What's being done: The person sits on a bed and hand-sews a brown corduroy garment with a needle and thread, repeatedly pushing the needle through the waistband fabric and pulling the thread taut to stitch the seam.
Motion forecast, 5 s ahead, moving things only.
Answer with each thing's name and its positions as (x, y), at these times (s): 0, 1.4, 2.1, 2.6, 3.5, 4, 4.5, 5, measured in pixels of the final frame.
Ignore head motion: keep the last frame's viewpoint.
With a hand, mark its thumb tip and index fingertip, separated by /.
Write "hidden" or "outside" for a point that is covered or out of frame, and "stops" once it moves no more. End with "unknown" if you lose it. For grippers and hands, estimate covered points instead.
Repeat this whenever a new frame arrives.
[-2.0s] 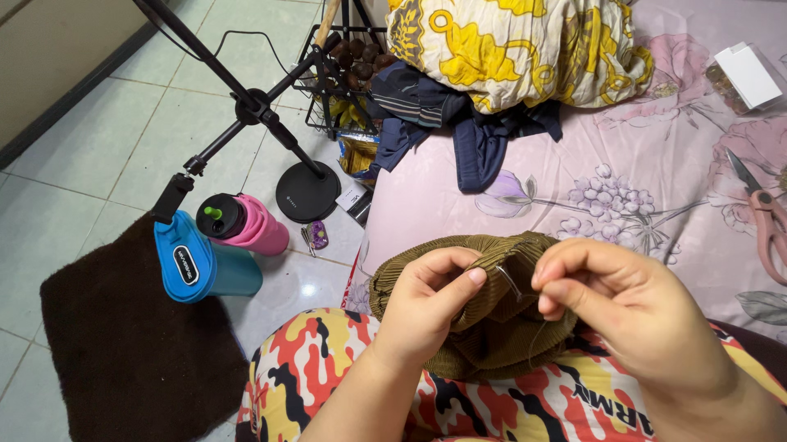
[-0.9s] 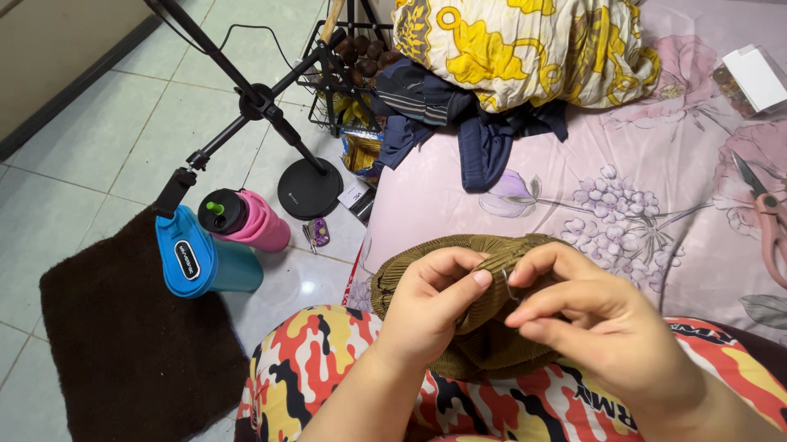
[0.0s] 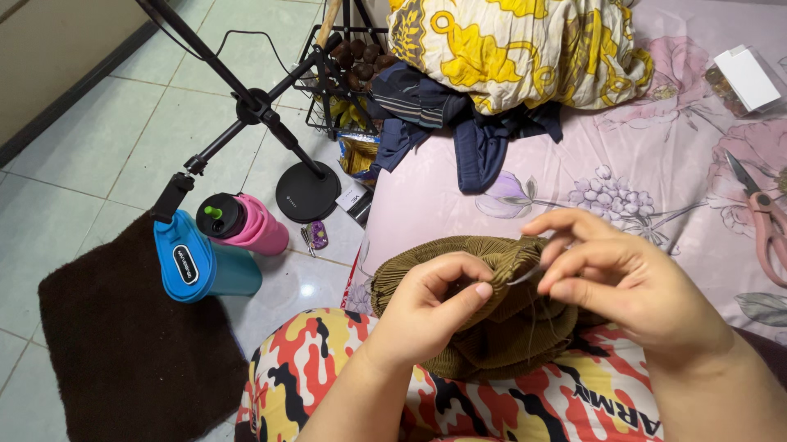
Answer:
brown corduroy garment: (494, 309) (490, 288) (485, 279) (483, 280) (488, 282) stops
sewing needle with thread: (524, 279) (522, 295) (532, 283) (511, 292) (525, 270) stops
left hand: (486, 291)/(488, 286) (482, 290)/(480, 283) (472, 275)/(472, 277) (468, 273)/(468, 267) (470, 277)/(472, 275) stops
right hand: (554, 294)/(550, 295) (531, 296)/(524, 296) (548, 291)/(548, 285) (530, 296)/(533, 284) (544, 278)/(542, 277) (538, 276)/(537, 273) stops

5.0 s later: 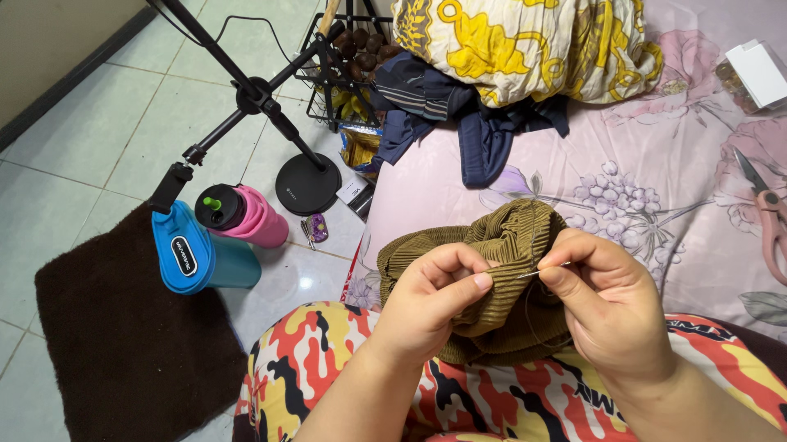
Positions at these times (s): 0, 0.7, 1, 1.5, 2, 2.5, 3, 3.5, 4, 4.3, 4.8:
brown corduroy garment: (499, 282) (496, 283) (499, 277) (505, 268) (502, 267) (499, 285) (491, 287) (488, 294) (487, 292) (494, 289) (499, 288)
sewing needle with thread: (536, 273) (522, 278) (518, 277) (515, 287) (512, 283) (526, 271) (532, 296) (511, 286) (549, 244) (514, 272) (511, 269)
left hand: (482, 276)/(484, 273) (483, 282)/(482, 284) (491, 293)/(489, 290) (505, 300)/(501, 283) (497, 294)/(499, 280) (489, 289)/(494, 275) (434, 265)/(419, 278) (446, 249)/(466, 239) (468, 257)/(476, 255) (479, 265)/(487, 270) (498, 276)/(493, 296)
right hand: (547, 272)/(550, 270) (533, 282)/(545, 279) (528, 285)/(536, 277) (526, 287)/(528, 277) (525, 288)/(528, 282) (540, 277)/(536, 282) (538, 295)/(542, 292) (518, 300)/(521, 294) (559, 253)/(535, 235) (525, 273)/(520, 254) (524, 275)/(529, 264)

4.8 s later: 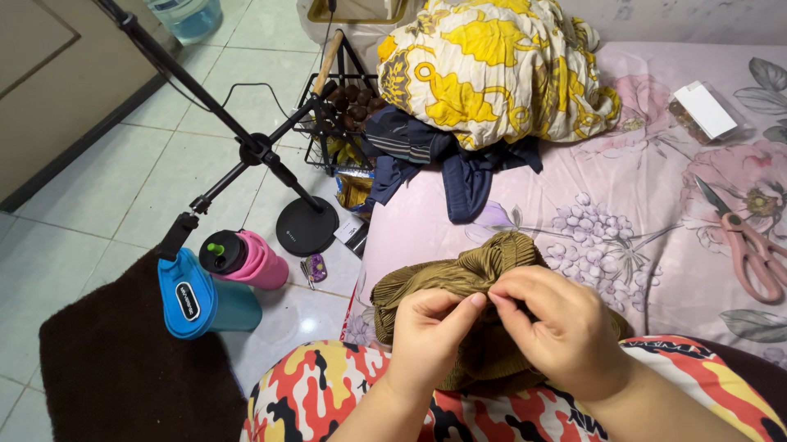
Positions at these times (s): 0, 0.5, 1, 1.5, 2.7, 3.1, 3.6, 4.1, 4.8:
left hand: (480, 300)/(476, 320) (472, 296)/(479, 306) (473, 296)/(479, 305) (468, 291)/(477, 302) (478, 311)/(466, 302) (447, 283)/(441, 282) (480, 321)/(477, 308) (479, 334)/(474, 327) (451, 322)/(436, 325)
right hand: (501, 298)/(504, 288) (500, 306)/(503, 292) (510, 305)/(512, 285) (500, 313)/(503, 279) (498, 301)/(499, 304) (517, 335)/(526, 339) (510, 307)/(487, 270) (519, 325)/(523, 314) (547, 303)/(566, 309)

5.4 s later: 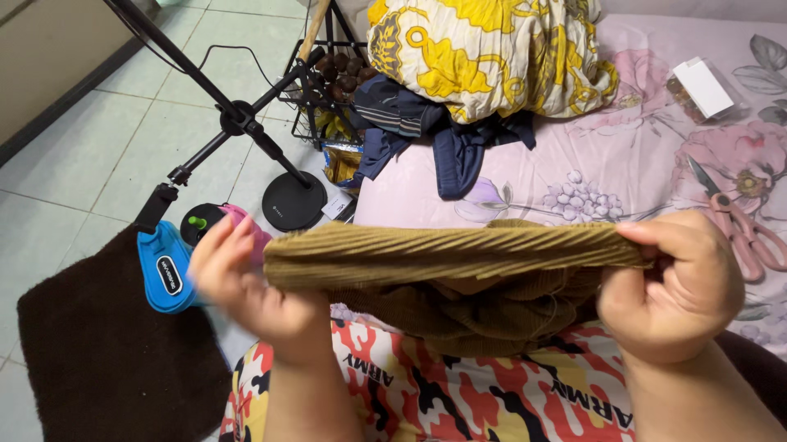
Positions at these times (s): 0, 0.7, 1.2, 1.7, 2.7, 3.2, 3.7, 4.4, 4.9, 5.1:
brown corduroy garment: (472, 280) (493, 281) (483, 281) (470, 286) (479, 279) (473, 287) stops
sewing needle with thread: hidden hidden hidden hidden (577, 231) (543, 236) (501, 282) stops
left hand: (305, 249)/(273, 242) (482, 278)/(481, 252) (473, 277)/(472, 259) (456, 276)/(461, 274) (405, 235)/(409, 235) (447, 270)/(450, 264) (456, 278)/(460, 271) stops
right hand: (636, 242)/(635, 226) (521, 259)/(514, 251) (516, 270)/(511, 261) (510, 252)/(505, 243) (574, 240)/(553, 203) (569, 231)/(550, 220) (522, 292)/(524, 290) (512, 283)/(512, 285) stops

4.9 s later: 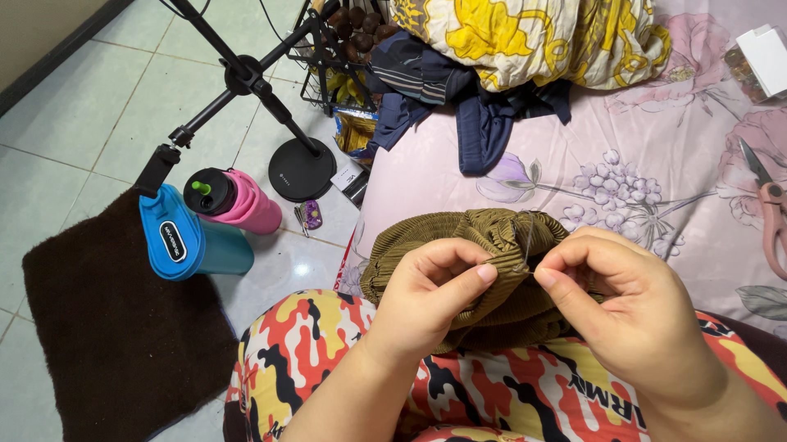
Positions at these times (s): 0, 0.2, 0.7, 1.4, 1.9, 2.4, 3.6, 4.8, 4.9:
brown corduroy garment: (497, 282) (497, 282) (497, 282) (503, 279) (508, 265) (508, 265) (490, 255) (489, 250) (488, 247)
sewing needle with thread: (530, 273) (529, 273) (530, 273) (526, 271) (513, 267) (508, 261) hidden hidden hidden
left hand: (486, 273)/(491, 267) (486, 273)/(490, 266) (486, 272)/(489, 265) (493, 273)/(496, 266) (501, 273)/(498, 254) (497, 276)/(502, 257) (509, 315)/(516, 313) (495, 289)/(500, 280) (494, 289)/(502, 279)
right hand: (545, 277)/(545, 277) (546, 276)/(550, 275) (547, 278)/(550, 280) (544, 277)/(546, 273) (528, 277)/(529, 268) (518, 269)/(516, 263) (532, 300)/(540, 294) (521, 297)/(529, 276) (523, 290)/(535, 263)

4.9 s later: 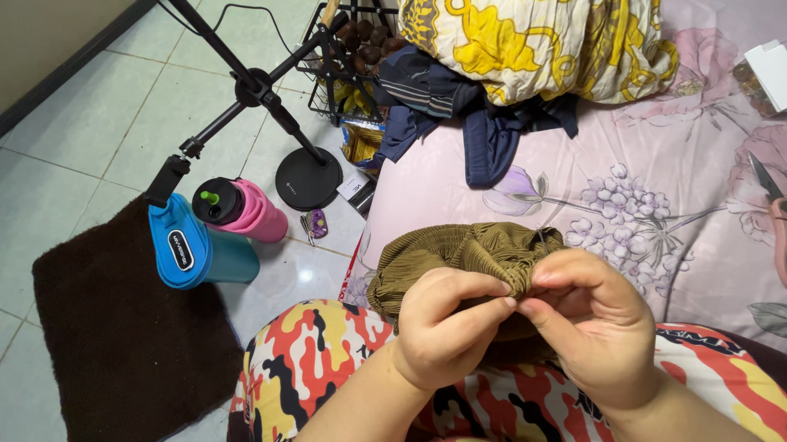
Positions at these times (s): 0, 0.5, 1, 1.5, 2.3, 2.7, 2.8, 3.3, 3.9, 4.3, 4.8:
brown corduroy garment: (494, 265) (503, 267) (509, 269) (519, 288) (507, 310) (515, 307) (516, 309) (510, 308) (494, 301) (500, 297) (505, 300)
sewing needle with thread: hidden (506, 292) (531, 292) (549, 292) (511, 292) (700, 205) (756, 189) (774, 182) (554, 309) (576, 321) (568, 269)
left hand: (501, 308)/(509, 300) (495, 286)/(493, 281) (507, 296)/(508, 290) (513, 322)/(517, 315) (485, 297)/(487, 287) (481, 296)/(483, 285) (478, 294)/(478, 282) (459, 277)/(458, 266) (475, 292)/(470, 281) (497, 311)/(497, 312) (490, 305)/(481, 295)
right hand: (529, 308)/(542, 282) (512, 304)/(529, 283) (534, 300)/(521, 269) (628, 214)/(619, 222) (530, 300)/(539, 312) outside/(784, 181) outside outside (561, 321)/(576, 325) (580, 327)/(591, 335) (584, 268)/(579, 279)

